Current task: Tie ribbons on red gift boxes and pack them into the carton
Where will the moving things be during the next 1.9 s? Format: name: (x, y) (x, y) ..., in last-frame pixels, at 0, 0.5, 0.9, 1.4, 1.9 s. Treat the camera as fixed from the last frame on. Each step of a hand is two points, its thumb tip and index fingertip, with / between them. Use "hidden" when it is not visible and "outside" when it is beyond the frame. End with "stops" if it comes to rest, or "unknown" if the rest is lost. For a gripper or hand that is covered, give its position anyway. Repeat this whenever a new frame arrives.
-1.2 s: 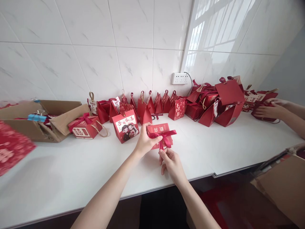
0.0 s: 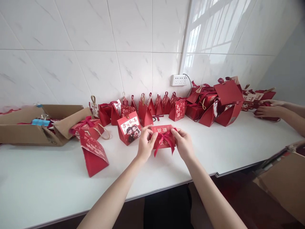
right hand: (172, 129)/(171, 132) (174, 130)/(174, 133) (165, 148)/(168, 141) (163, 156)/(158, 156) (176, 148)/(180, 131)

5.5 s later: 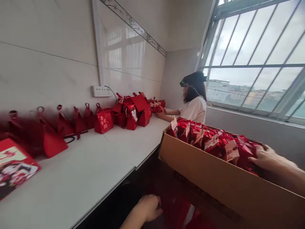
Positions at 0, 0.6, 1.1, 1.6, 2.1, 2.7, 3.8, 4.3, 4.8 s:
red gift box with cartoon wedding couple: (13, 169) (13, 169) (3, 181) (35, 188) (64, 182) (68, 184) (73, 177) (60, 189) (61, 193)
left hand: (160, 210)/(162, 208) outside outside outside (30, 166)/(29, 169) (42, 166)/(36, 166) (12, 167)/(4, 180) (23, 164)/(29, 170) (21, 168)/(30, 170)

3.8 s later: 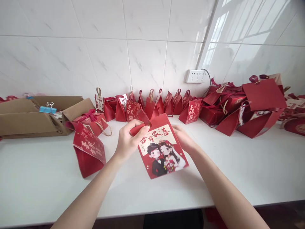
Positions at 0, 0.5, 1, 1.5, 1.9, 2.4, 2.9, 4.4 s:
red gift box with cartoon wedding couple: (161, 146) (153, 150) (153, 153) (153, 153) (154, 153) (155, 152) (154, 151) (160, 132)
left hand: (148, 127)/(143, 134) (151, 127)/(152, 132) (150, 129)/(152, 133) (151, 129)/(152, 133) (151, 130)/(152, 134) (151, 135)/(150, 131) (152, 132)/(151, 131) (145, 126)/(145, 120)
right hand: (165, 126)/(162, 132) (159, 133)/(157, 128) (158, 135)/(154, 133) (158, 135)/(158, 132) (158, 133)/(157, 134) (159, 132)/(158, 132) (160, 132)/(157, 132) (172, 121)/(169, 120)

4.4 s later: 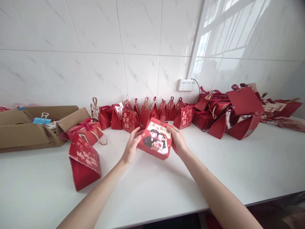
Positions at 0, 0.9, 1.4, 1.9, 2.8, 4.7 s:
red gift box with cartoon wedding couple: (156, 139) (154, 130) outside outside (261, 209) outside
left hand: (140, 133)/(140, 128) (147, 142)/(143, 137) unknown
right hand: (166, 127)/(163, 127) (171, 127)/(165, 128) outside outside outside outside

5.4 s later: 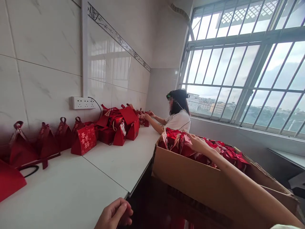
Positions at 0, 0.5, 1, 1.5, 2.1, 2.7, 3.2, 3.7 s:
right hand: (187, 142)/(185, 132) (160, 191)/(155, 195) outside (76, 222)/(71, 218) (16, 181)/(17, 185) (30, 194)/(19, 198) (30, 196)/(17, 201) (30, 199)/(22, 191)

